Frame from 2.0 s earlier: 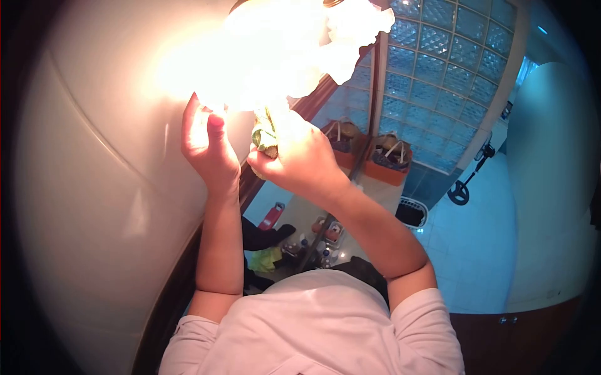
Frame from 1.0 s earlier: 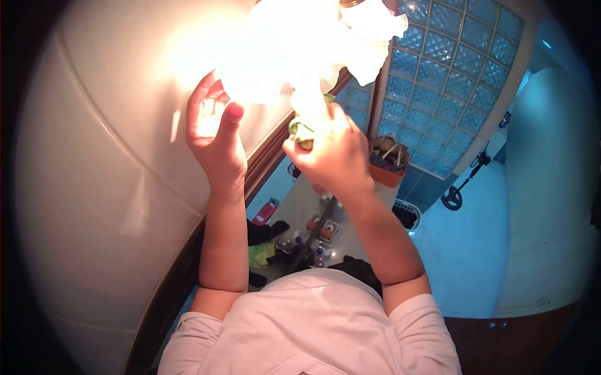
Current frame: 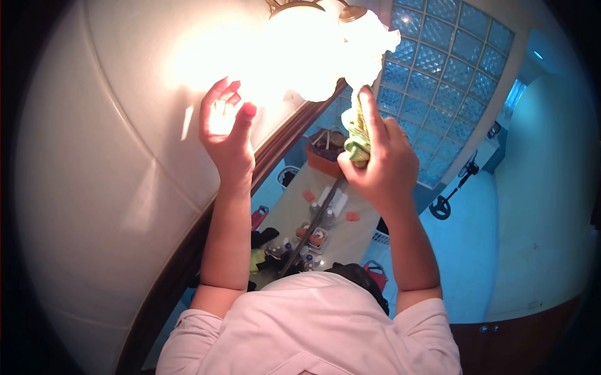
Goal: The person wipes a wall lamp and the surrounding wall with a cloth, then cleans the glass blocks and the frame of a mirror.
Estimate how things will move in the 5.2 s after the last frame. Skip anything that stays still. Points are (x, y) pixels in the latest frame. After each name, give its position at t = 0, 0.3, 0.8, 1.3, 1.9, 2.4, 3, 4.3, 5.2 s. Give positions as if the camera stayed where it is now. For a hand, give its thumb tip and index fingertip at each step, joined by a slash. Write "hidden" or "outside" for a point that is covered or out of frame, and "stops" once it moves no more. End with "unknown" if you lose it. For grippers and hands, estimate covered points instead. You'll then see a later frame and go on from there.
green cleaning cloth: (357, 133) (359, 121) (335, 10) outside (276, 17) (258, 43) (250, 52) (191, 105) (236, 103)
left hand: (251, 103)/(228, 80) (251, 102)/(228, 80) (257, 105)/(226, 79) (256, 106)/(220, 78) (257, 107)/(221, 81) (258, 101)/(221, 79) (258, 102)/(222, 82) (191, 112)/(181, 86) (218, 102)/(233, 76)
right hand: (347, 157)/(368, 93) (354, 141)/(368, 80) (369, 38)/(318, 24) (341, 17)/(281, 20) (334, 38)/(283, 49) (315, 74)/(297, 66) (283, 87)/(287, 74) (336, 97)/(358, 41) (326, 70)/(306, 42)

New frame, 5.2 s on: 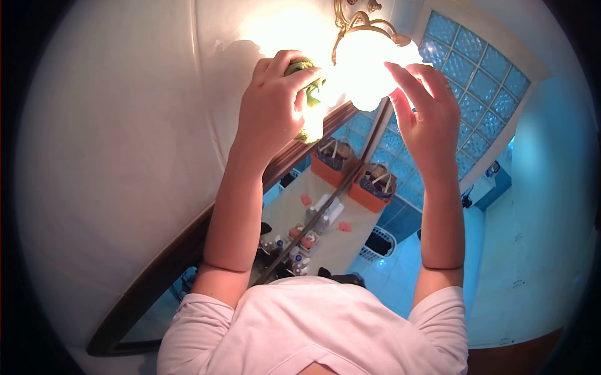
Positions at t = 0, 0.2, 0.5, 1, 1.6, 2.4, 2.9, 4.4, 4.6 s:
green cleaning cloth: (311, 94) (299, 95) (312, 77) (295, 109) (333, 114) (316, 107) (335, 135) (339, 180) (329, 173)
left hand: (294, 88)/(315, 71) (285, 103)/(307, 88) (299, 70)/(317, 56) (280, 97)/(290, 76) (316, 95)/(304, 84) (305, 103)/(320, 79) (323, 112)/(315, 97) (323, 161)/(332, 153) (315, 152)/(318, 147)
right hand: (392, 90)/(390, 67) (393, 90)/(390, 67) (393, 88)/(390, 63) (394, 86)/(391, 63) (393, 88)/(390, 66) (392, 87)/(388, 66) (391, 87)/(390, 67) (334, 181)/(345, 163) (326, 180)/(332, 158)

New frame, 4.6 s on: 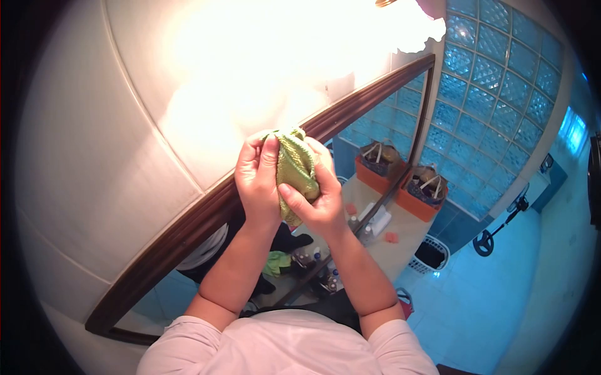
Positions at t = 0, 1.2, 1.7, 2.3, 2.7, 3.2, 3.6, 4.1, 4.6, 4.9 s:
green cleaning cloth: (295, 171) (354, 100) (353, 86) (414, 61) outside outside outside (373, 25) outside (397, 109)
left hand: (271, 143)/(277, 137) (277, 83)/(290, 81) (278, 83)/(289, 81) (275, 85)/(289, 79) (275, 86)/(288, 80) (275, 83)/(289, 80) (277, 85)/(286, 78) (274, 89)/(279, 73) (317, 123)/(317, 110) (387, 125)/(386, 115)
right hand: (289, 179)/(297, 148) (344, 121)/(346, 87) (347, 112)/(341, 73) (403, 102)/(397, 46) (377, 38)/outside (442, 30)/outside outside (375, 37)/(353, 17) outside (409, 106)/(414, 91)

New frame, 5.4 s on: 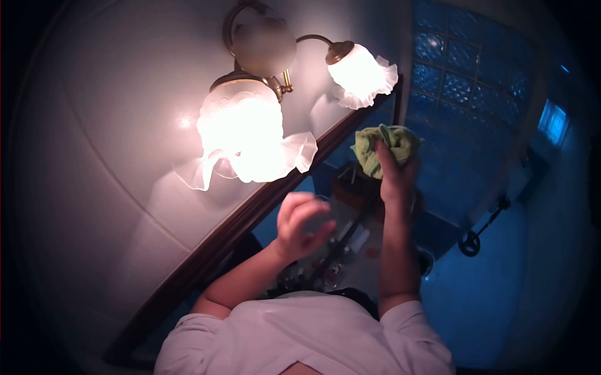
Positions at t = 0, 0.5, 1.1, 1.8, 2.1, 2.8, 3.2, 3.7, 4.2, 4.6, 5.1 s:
green cleaning cloth: (385, 148) (281, 59) (242, 110) (293, 106) (296, 116) (314, 107) (300, 109) (287, 122) (285, 130) (281, 127) (301, 147)
left hand: (334, 219)/(325, 198) (264, 192)/(159, 158) (275, 189)/(154, 145) (266, 188)/(136, 149) (234, 186)/(110, 161) (242, 193)/(104, 166) (242, 197)/(105, 172) (248, 190)/(106, 173) (260, 187)/(117, 161) (257, 190)/(125, 157) (275, 254)/(197, 251)
right hand: (380, 146)/(386, 132) (280, 83)/(270, 43) (285, 149)/(265, 127) (306, 132)/(299, 128) (316, 145)/(306, 141) (331, 127)/(320, 120) (308, 123)/(297, 118) (295, 140)/(292, 134) (290, 141)/(282, 135) (294, 132)/(280, 135) (309, 140)/(297, 132)

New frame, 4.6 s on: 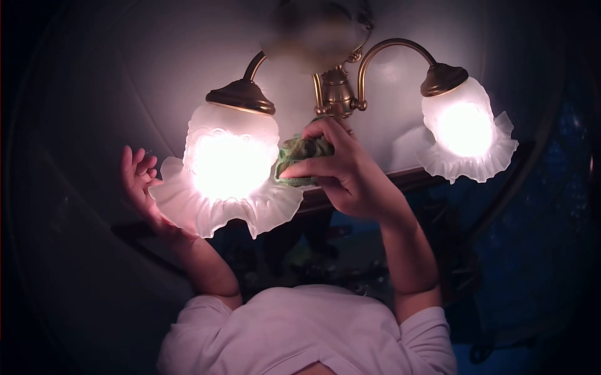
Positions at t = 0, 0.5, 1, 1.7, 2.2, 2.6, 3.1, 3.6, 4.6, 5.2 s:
green cleaning cloth: (300, 159) (336, 186) (358, 214) (358, 203) (347, 190) (323, 178) (297, 135) (301, 160) (338, 115) (357, 157)
left hand: (180, 232)/(128, 148) (201, 274)/(149, 235) (337, 213)/(334, 206) (262, 316)/(269, 307) (193, 240)/(159, 197) (202, 244)/(158, 194) (199, 241)/(150, 197) (198, 241)/(152, 201) (314, 180)/(301, 154) (312, 153)/(308, 123)
right hand: (320, 171)/(287, 172) (352, 183)/(340, 168) (366, 215)/(365, 196) (365, 200)/(372, 184) (344, 196)/(362, 173) (319, 185)/(323, 156) (291, 146)/(283, 116) (299, 168)/(294, 153) (334, 135)/(328, 109) (350, 162)/(352, 144)

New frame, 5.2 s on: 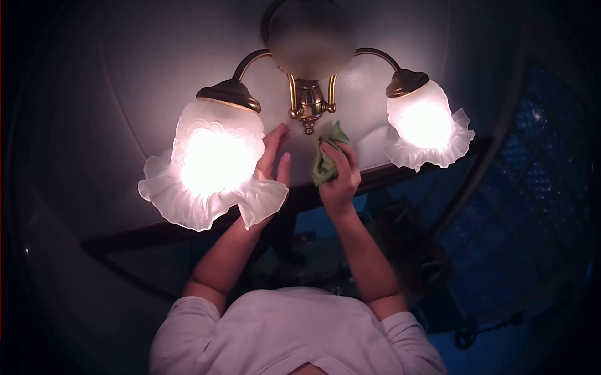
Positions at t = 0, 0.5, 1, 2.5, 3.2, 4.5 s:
green cleaning cloth: (328, 156) (333, 182) (314, 155) (312, 203) (388, 215) outside
left hand: (286, 153)/(282, 124) (298, 191)/(295, 174) (283, 173)/(284, 150) (242, 210)/(246, 193) (257, 261)/(266, 257) outside
right hand: (321, 160)/(323, 144) (325, 180)/(341, 165) (317, 149)/(338, 126) (306, 201)/(307, 185) (374, 215)/(396, 211) outside

